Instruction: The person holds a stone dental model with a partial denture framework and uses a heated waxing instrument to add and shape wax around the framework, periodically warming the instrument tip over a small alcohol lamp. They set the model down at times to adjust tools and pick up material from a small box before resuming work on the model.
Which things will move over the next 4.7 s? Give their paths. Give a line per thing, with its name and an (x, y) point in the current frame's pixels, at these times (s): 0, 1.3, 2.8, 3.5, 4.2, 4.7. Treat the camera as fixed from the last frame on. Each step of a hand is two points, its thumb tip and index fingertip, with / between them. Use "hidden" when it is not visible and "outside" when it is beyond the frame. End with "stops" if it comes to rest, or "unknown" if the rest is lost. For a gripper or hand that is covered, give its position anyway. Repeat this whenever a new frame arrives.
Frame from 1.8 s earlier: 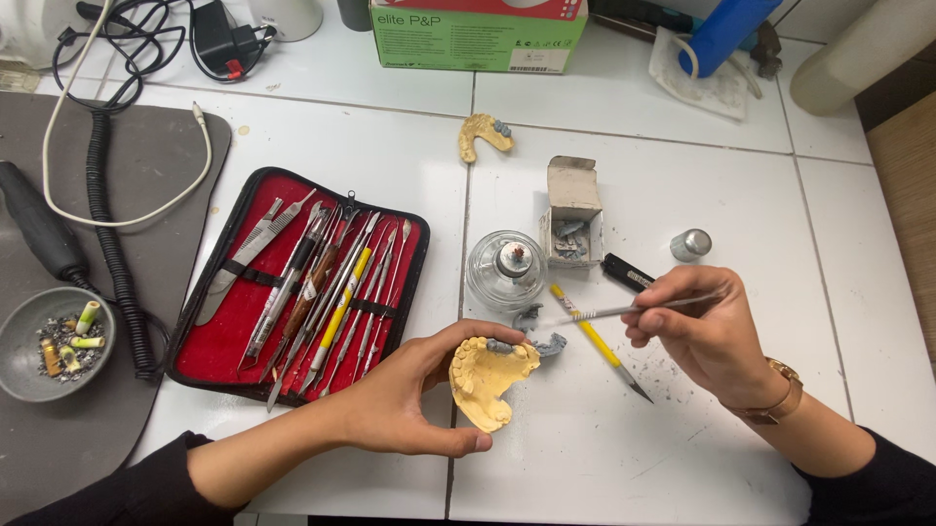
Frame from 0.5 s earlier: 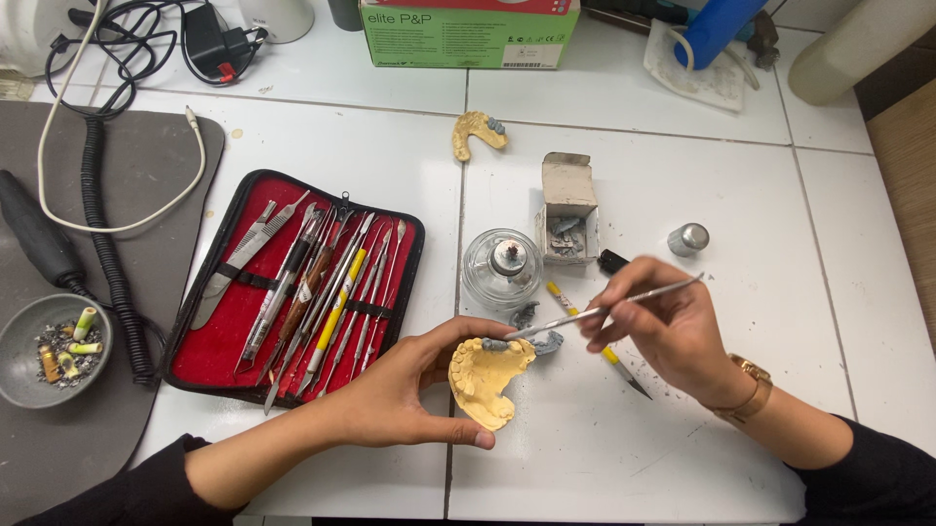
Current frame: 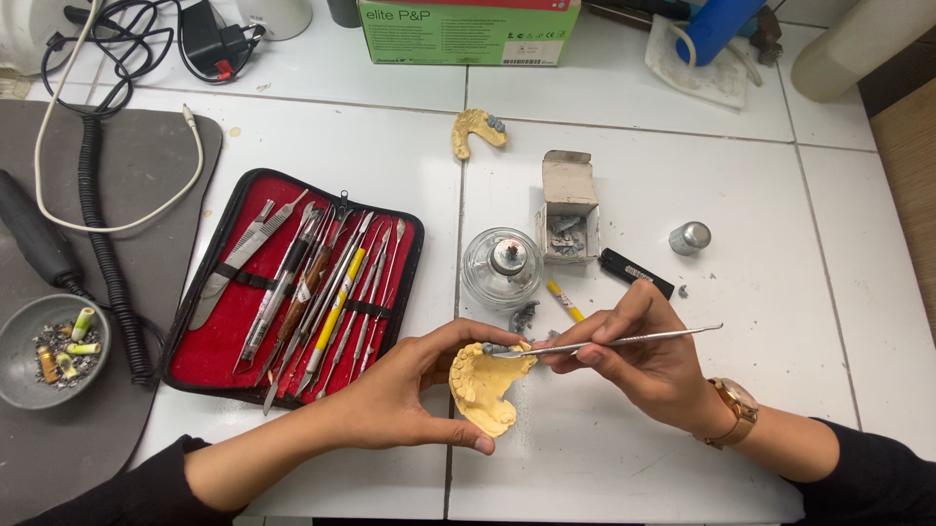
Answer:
metal waxing instrument: (611, 342) (606, 361) (607, 362) (609, 362) (615, 281) (613, 278)
right hand: (593, 348)/(609, 331) (578, 368)/(594, 351) (578, 372)/(597, 353) (580, 372)/(598, 352) (612, 285)/(620, 273) (606, 283)/(615, 269)

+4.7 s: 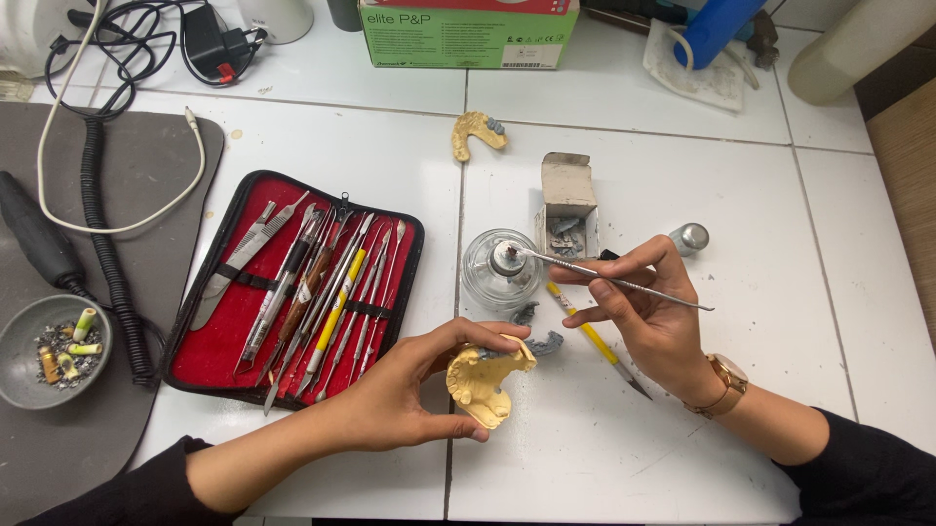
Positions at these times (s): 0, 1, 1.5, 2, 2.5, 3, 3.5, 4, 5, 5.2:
metal waxing instrument: (611, 279) (615, 367) (609, 375) stops
left hand: (488, 444)/(514, 350) (487, 462)/(514, 347) stops
right hand: (604, 284)/(613, 270) (572, 380)/(569, 363) (563, 389)/(554, 367) (560, 392)/(555, 369) stops

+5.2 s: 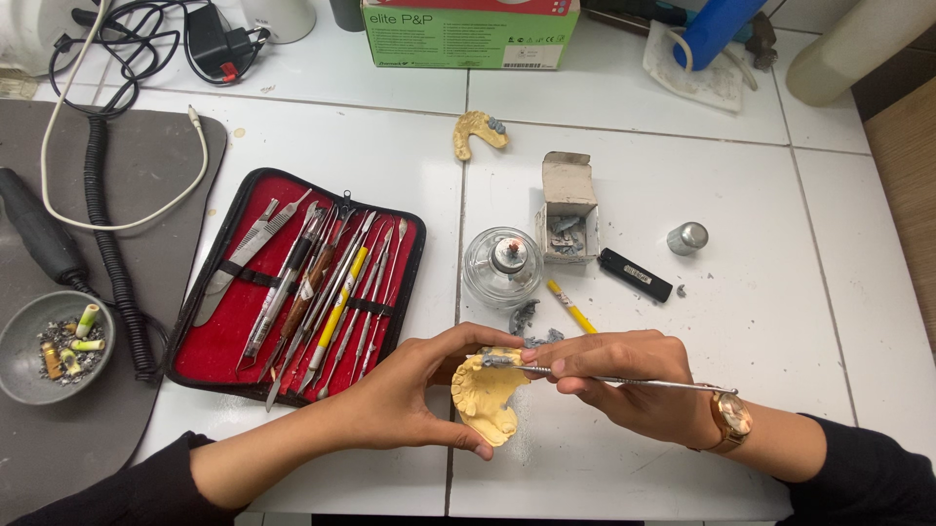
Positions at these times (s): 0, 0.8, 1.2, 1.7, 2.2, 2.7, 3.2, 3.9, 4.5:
yellow stone dental model: (486, 393) (485, 386) (476, 377) (479, 357) (480, 365) (478, 380) stops
metal waxing instrument: (611, 378) (627, 275) (616, 259) (611, 258) (609, 261) (618, 418) (605, 431) stops
left hand: (488, 457)/(518, 346) (489, 453)/(514, 337) (486, 441)/(503, 329) (487, 416)/(509, 304) (489, 417)/(517, 322) (489, 414)/(516, 341) stops
right hand: (563, 390)/(560, 371) (609, 280)/(603, 267) (598, 262)/(592, 251) (594, 262)/(585, 252) (585, 273)/(571, 256) (557, 399)/(581, 394) (547, 408)/(567, 409) stops

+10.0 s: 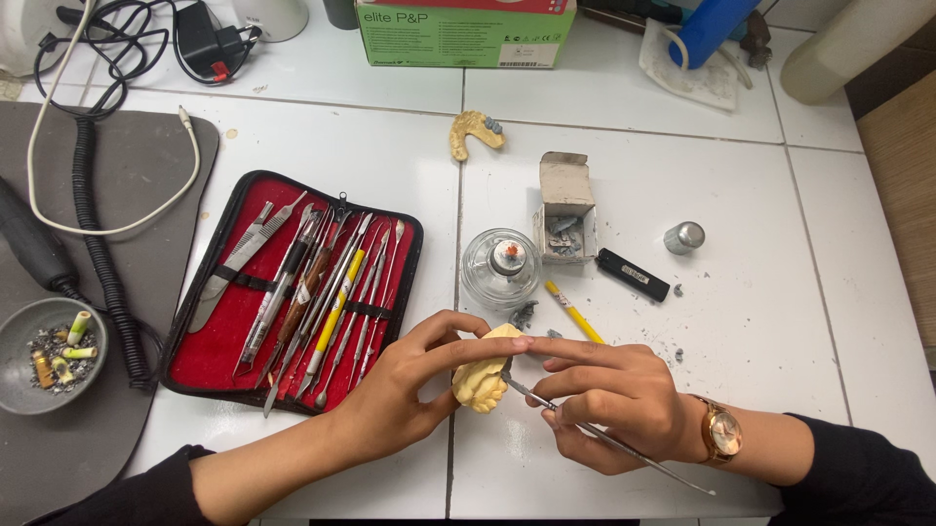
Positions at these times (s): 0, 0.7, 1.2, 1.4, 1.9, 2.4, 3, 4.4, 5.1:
yellow stone dental model: (483, 376) (483, 377) (480, 383) (487, 389) (486, 390) (488, 388) (487, 388) (488, 402) (486, 412)
metal waxing instrument: (607, 437) (611, 443) (617, 460) (622, 475) (622, 486) (617, 478) (623, 481) (631, 476) (616, 483)
left hand: (474, 398)/(522, 343) (473, 397)/(521, 344) (473, 404)/(514, 352) (474, 406)/(518, 363) (475, 401)/(520, 369) (477, 402)/(523, 369) (476, 400)/(521, 367) (474, 420)/(522, 378) (489, 441)/(522, 383)
right hand: (546, 407)/(569, 410) (549, 409)/(575, 416) (548, 420)/(577, 437) (551, 433)/(583, 453) (547, 428)/(575, 456) (552, 423)/(581, 450) (559, 427)/(575, 451) (564, 431)/(592, 453) (548, 434)/(586, 458)

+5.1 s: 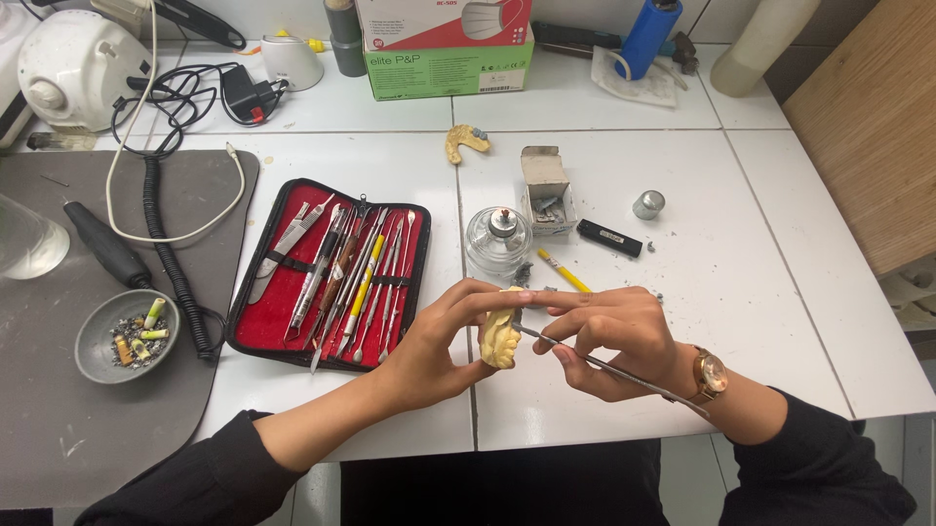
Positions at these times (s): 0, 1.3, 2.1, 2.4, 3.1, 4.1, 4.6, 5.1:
metal waxing instrument: (614, 370) (581, 378) (598, 378) (593, 378) (607, 379) (598, 375) (596, 382) (597, 368)
right hand: (554, 344)/(586, 354) (533, 353)/(564, 352) (546, 351)/(571, 356) (540, 353)/(572, 360) (551, 350)/(577, 358) (545, 345)/(570, 349) (541, 351)/(568, 359) (545, 342)/(566, 345)

